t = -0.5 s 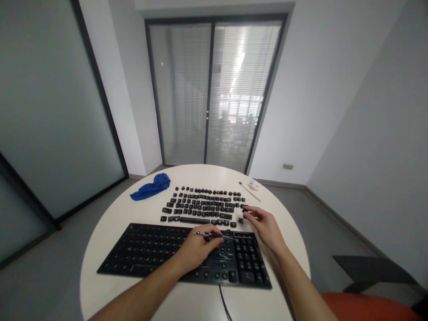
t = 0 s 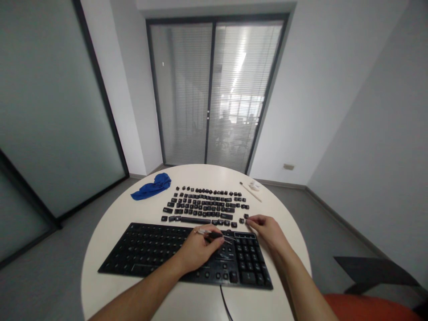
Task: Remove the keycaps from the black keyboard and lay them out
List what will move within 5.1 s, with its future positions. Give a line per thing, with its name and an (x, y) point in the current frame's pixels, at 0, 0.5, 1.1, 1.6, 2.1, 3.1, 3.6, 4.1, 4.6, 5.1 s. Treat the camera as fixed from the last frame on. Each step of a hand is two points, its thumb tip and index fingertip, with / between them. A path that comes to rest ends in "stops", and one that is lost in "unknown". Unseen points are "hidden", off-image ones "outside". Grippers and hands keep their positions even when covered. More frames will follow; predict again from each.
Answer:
wire keycap puller: (214, 235) (215, 235) (220, 249) (219, 247) (219, 251) (223, 254) (223, 253) (210, 229) (213, 234) (214, 236)
black keycap: hidden hidden hidden hidden hidden hidden hidden (221, 249) (225, 241) (226, 237)
left hand: (223, 237)/(223, 241) (223, 238)/(221, 245) (227, 255)/(226, 260) (225, 257)/(219, 264) (224, 258)/(220, 265) (227, 263)/(222, 268) (228, 255)/(225, 266) (219, 230)/(215, 244) (222, 236)/(218, 250) (223, 236)/(224, 246)
right hand: (247, 221)/(247, 221) (248, 220)/(248, 220) (234, 233)/(233, 238) (228, 230)/(227, 236) (227, 229)/(226, 235) (231, 248)/(227, 252) (226, 287)/(225, 268) (223, 264)/(228, 259) (223, 247)/(223, 243) (226, 237)/(224, 234)

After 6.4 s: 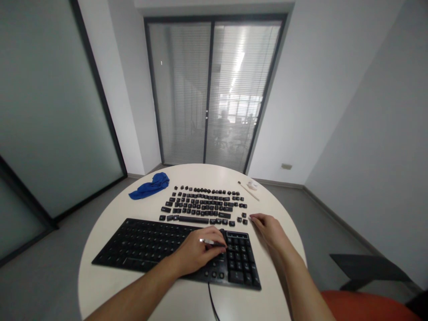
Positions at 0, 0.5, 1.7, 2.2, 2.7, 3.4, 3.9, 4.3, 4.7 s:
black keyboard: (181, 251) (181, 251) (181, 251) (173, 252) (167, 253) stops
wire keycap puller: (215, 243) (216, 242) (216, 235) (210, 223) (212, 221) (218, 225) (217, 225) (211, 217) (213, 220)
left hand: (225, 249)/(229, 249) (225, 249)/(229, 249) (221, 241)/(219, 252) (217, 227)/(215, 234) (217, 225)/(219, 228) (222, 229)/(218, 237) (221, 228)/(219, 235) (217, 220)/(218, 226) (219, 223)/(222, 224)
right hand: (252, 217)/(249, 217) (250, 218)/(248, 218) (238, 225)/(238, 230) (231, 232)/(228, 235) (227, 233)/(224, 233) (223, 233)/(222, 235) (222, 240)/(222, 239) (220, 238)/(223, 241) (222, 233)/(220, 227)

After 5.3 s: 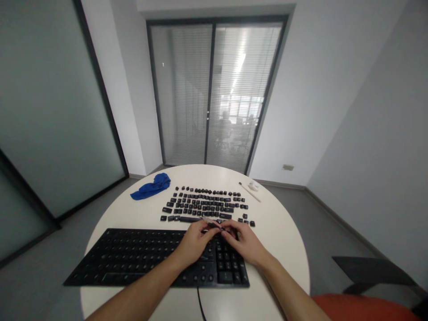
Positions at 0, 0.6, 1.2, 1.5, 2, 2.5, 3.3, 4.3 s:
wire keycap puller: (213, 225) (216, 229) (216, 226) (212, 223) (214, 225) (216, 226) (222, 234) (215, 223)
black keycap: (225, 229) (233, 224) (255, 205) stops
left hand: (219, 228)/(223, 229) (224, 234)/(228, 236) (223, 229)/(226, 231) (219, 227)/(222, 229) (220, 230)/(222, 233) (221, 231)/(221, 237) (225, 236)/(220, 248) (219, 226)/(224, 231)
right hand: (221, 232)/(217, 228) (235, 224)/(234, 224) (256, 206)/(254, 204) (255, 208)/(253, 204) (256, 203)/(255, 200) (236, 235)/(230, 233) (231, 242)/(227, 238) (223, 244)/(226, 241)

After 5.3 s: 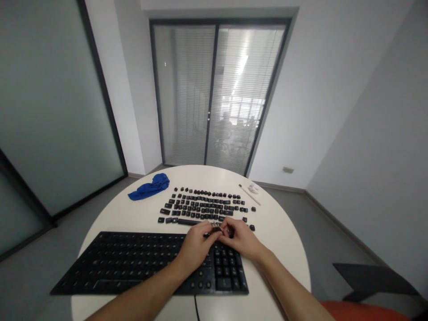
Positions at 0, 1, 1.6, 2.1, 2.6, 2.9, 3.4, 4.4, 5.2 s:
black keycap: (226, 232) (231, 223) (258, 208) (261, 213) (262, 213) (261, 210) stops
right hand: (218, 237)/(222, 234) (229, 228)/(226, 221) (259, 206)/(257, 203) (264, 214)/(259, 209) (262, 214)/(261, 210) (261, 211)/(259, 207) (259, 209)/(257, 205) (262, 211)/(258, 207) (255, 210)/(252, 206)

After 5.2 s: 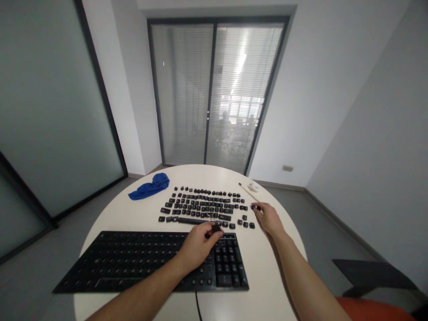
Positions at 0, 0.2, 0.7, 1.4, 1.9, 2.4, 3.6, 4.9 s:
wire keycap puller: (216, 228) (216, 228) (216, 228) (218, 226) (220, 229) (225, 237) (217, 227) (215, 226)
left hand: (222, 232)/(224, 235) (222, 232)/(224, 235) (222, 232)/(224, 235) (224, 230)/(226, 236) (223, 234)/(223, 244) (226, 238)/(223, 249) (222, 228)/(228, 232) (223, 229)/(227, 231)
right hand: (255, 209)/(252, 205) (256, 210)/(254, 202) (259, 210)/(254, 204) (235, 240)/(232, 231) (231, 260)/(227, 242) (229, 257)/(227, 243) (220, 243)/(224, 237) (226, 233)/(222, 224)

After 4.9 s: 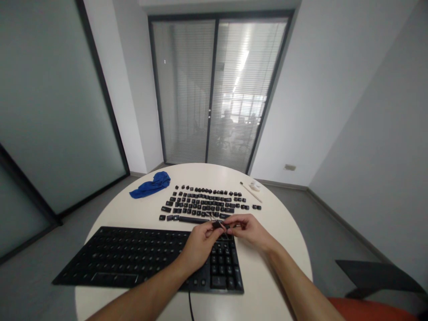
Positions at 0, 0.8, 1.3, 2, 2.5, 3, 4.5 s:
wire keycap puller: (217, 225) (216, 224) (216, 224) (220, 226) (221, 227) (227, 237) (219, 227)
black keycap: (227, 226) (265, 207) stops
left hand: (224, 227)/(229, 229) (224, 228)/(227, 230) (223, 228)/(226, 230) (226, 231)/(229, 233) (227, 232)/(228, 240) (230, 241)/(226, 252) (224, 229)/(226, 236)
right hand: (227, 232)/(223, 222) (267, 207)/(266, 203) (265, 206)/(266, 201) (233, 229)/(230, 229) (233, 257)/(224, 238) (231, 256)/(224, 239) (224, 240)/(225, 234)

